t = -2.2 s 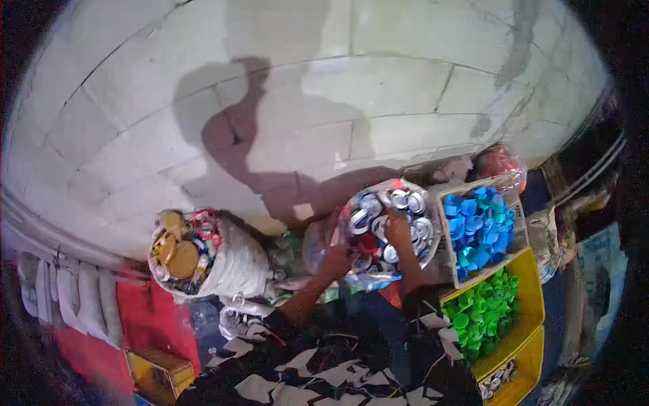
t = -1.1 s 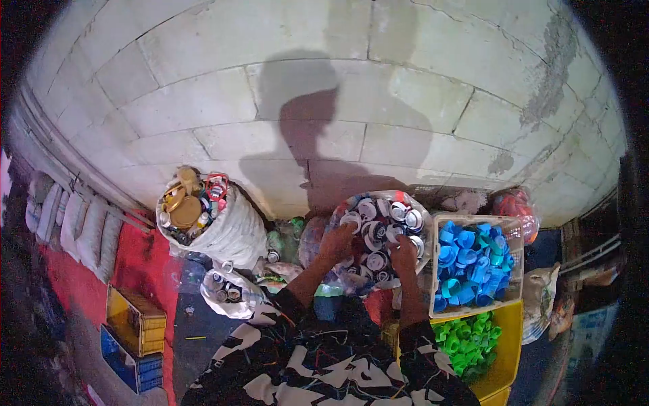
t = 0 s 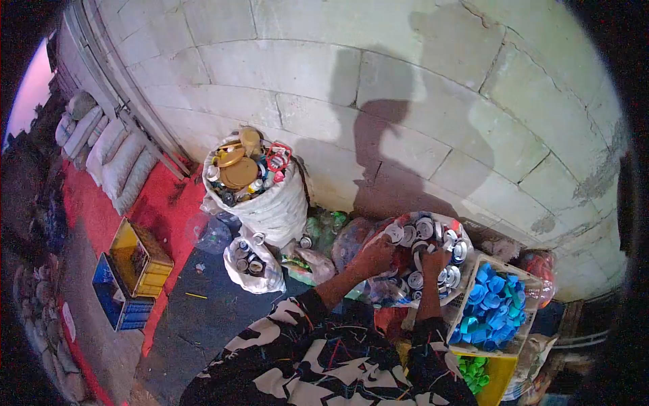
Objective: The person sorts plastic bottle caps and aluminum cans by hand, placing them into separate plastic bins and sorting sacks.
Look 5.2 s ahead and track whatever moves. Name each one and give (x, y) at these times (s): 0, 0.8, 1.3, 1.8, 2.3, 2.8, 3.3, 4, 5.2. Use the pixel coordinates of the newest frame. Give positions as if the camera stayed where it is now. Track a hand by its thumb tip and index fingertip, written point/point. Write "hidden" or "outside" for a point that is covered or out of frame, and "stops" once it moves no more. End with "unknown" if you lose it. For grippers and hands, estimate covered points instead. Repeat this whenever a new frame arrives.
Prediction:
white and navy bottle caps: (396, 233) (423, 247) (430, 255) (423, 251) (423, 246) (428, 255) (424, 247) (434, 264) outside
white bottle cap: hidden hidden hidden hidden hidden (441, 265) (442, 276) (467, 276) outside
left hand: (390, 257)/(392, 249) (412, 268)/(422, 261) (421, 278)/(420, 273) (424, 282)/(424, 266) (423, 270)/(422, 263) (426, 268)/(427, 254) (432, 258)/(426, 251) (432, 260)/(434, 254) outside
right hand: (424, 251)/(436, 244) (433, 268)/(431, 266) (430, 281)/(431, 280) (432, 274)/(434, 263) (435, 266)/(436, 253) (441, 264)/(443, 251) (455, 276)/(455, 262) (455, 289)/(457, 286) outside

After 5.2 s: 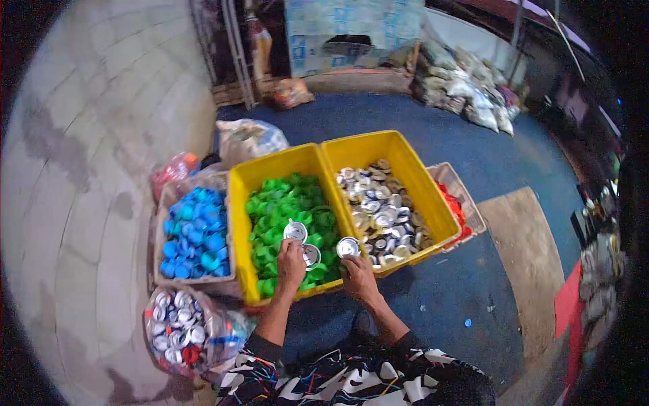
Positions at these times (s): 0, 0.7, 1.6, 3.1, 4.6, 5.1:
white and navy bottle caps: (301, 243) (371, 161) hidden hidden hidden hidden
white bottle cap: (348, 248) (418, 172) hidden hidden hidden hidden
orange-red bottle cap: hidden hidden hidden (163, 373) (253, 337) (416, 269)
red bottle cap: (191, 354) (191, 354) (191, 354) (178, 353) (289, 338) (431, 283)
left hand: (301, 249)/(299, 244) (383, 171)/(381, 159) (242, 305)/(241, 316) (170, 376)/(165, 377) (256, 346)/(255, 343) (414, 280)/(416, 276)
right hand: (344, 272)/(343, 262) (415, 189)/(414, 178) (301, 279)/(297, 273) (182, 344)/(185, 340) (297, 330)/(292, 326) (441, 275)/(433, 275)

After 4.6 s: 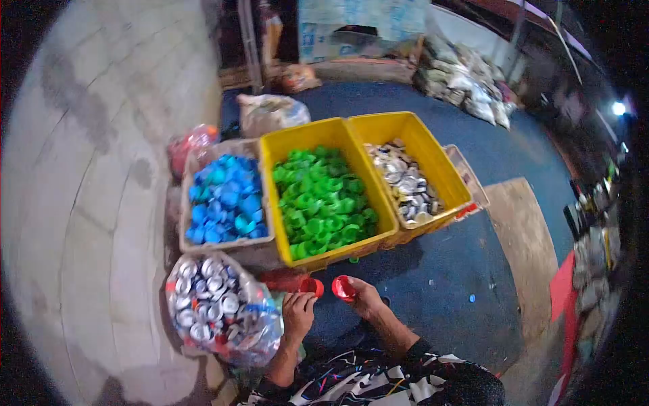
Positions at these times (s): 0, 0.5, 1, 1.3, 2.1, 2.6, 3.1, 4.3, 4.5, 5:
orange-red bottle cap: (311, 288) (447, 221) (483, 176) hidden hidden hidden hidden hidden hidden hidden
red bottle cap: (344, 288) (470, 229) (504, 187) hidden hidden hidden hidden hidden hidden hidden
white and navy bottle cap: hidden hidden hidden hidden hidden hidden (209, 314) (196, 334) (198, 328) (200, 323)
left hand: (314, 298)/(313, 295) (446, 230)/(447, 227) (480, 183)/(483, 180) (468, 179)/(467, 175) (325, 264)/(325, 278) (227, 333)/(227, 339) (216, 326)/(208, 318) (198, 343)/(200, 343) (204, 336)/(204, 337) (199, 333)/(202, 331)
right hand: (351, 279)/(343, 277) (463, 231)/(456, 232) (500, 194)/(495, 195) (484, 194)/(485, 196) (403, 213)/(401, 209) (274, 299)/(273, 296) (257, 308)/(256, 302) (224, 295)/(219, 292) (234, 308)/(225, 304) (211, 318)/(208, 307)

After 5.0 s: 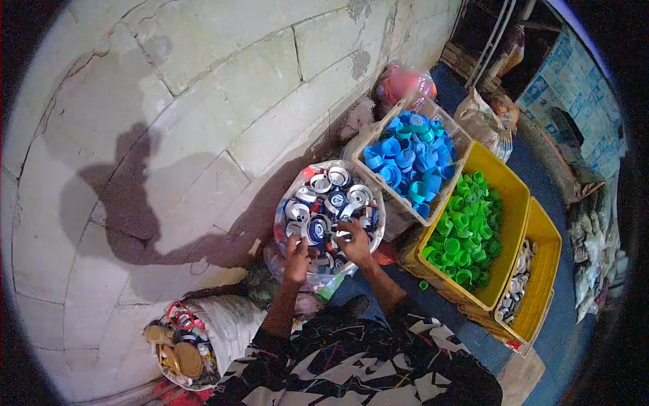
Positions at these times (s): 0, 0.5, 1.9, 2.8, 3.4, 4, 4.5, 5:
white and navy bottle cap: (312, 230) (301, 246) (346, 239) (453, 291) (527, 309) (548, 278) (555, 252) hidden
white and navy bottle cap: (343, 229) (322, 242) (368, 238) (477, 303) (526, 335) (545, 303) (568, 263) hidden
left hand: (304, 238)/(305, 237) (306, 242)/(311, 243) (349, 249)/(358, 232) (439, 299)/(441, 295) (519, 314)/(522, 313) (543, 278)/(545, 279) (551, 258)/(558, 248) (529, 271)/(525, 271)
right hand: (333, 239)/(337, 227) (327, 241)/(331, 236) (369, 251)/(371, 247) (463, 314)/(469, 311) (515, 342)/(519, 339) (538, 309)/(540, 306) (560, 272)/(561, 269) (531, 287)/(534, 283)

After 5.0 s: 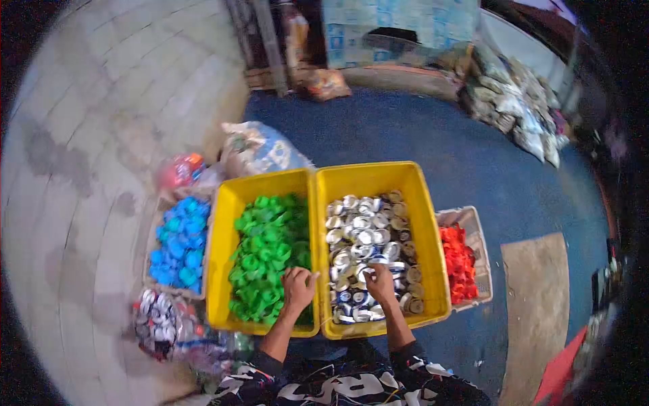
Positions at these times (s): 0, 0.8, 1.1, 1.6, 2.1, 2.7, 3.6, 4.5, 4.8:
white bottle cap with tab: hidden hidden hidden (139, 320) (156, 322) (161, 328) (166, 318) (366, 363) (388, 329)
white and navy bottle caps: hidden hidden hidden hidden (138, 331) (130, 309) (134, 315) (322, 342) (346, 307)
left hand: (317, 275)/(310, 279) (186, 377)/(186, 376) (188, 381)/(189, 381) (164, 367)/(165, 368) (144, 338)/(142, 334) (135, 317)/(136, 313) (135, 322)/(137, 322) (320, 356)/(319, 351) (347, 323)/(346, 319)
right hand: (366, 273)/(371, 265) (192, 363)/(189, 358) (161, 339)/(159, 336) (147, 326)/(141, 319) (161, 331)/(160, 327) (166, 335)/(161, 328) (173, 337)/(166, 329) (351, 380)/(353, 372) (377, 349)/(379, 341)

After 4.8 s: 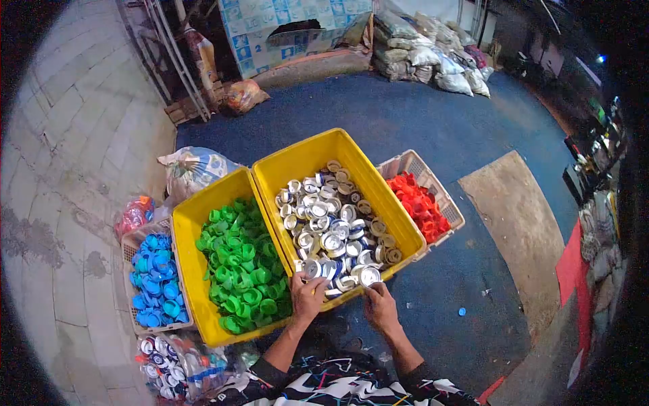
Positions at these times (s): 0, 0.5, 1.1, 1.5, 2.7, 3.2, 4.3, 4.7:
white bottle cap with tab: (369, 276) (305, 169) hidden hidden hidden hidden hidden hidden
white and navy bottle caps: (317, 269) (281, 183) hidden hidden hidden hidden hidden hidden
red bottle cap with strip: hidden hidden hidden hidden hidden (143, 347) (155, 361) (164, 362)
left hand: (326, 283)/(323, 280) (295, 195)/(288, 190) (276, 278)/(277, 289) (243, 360)/(246, 366) (184, 398)/(189, 401) (166, 388)/(168, 389) (145, 376)/(147, 375) (151, 379)/(148, 378)
right hand: (368, 300)/(366, 291) (315, 191)/(312, 182) (312, 253)/(307, 248) (247, 318)/(239, 314) (148, 349)/(142, 346) (150, 347)/(146, 346) (166, 368)/(160, 366) (173, 369)/(171, 366)

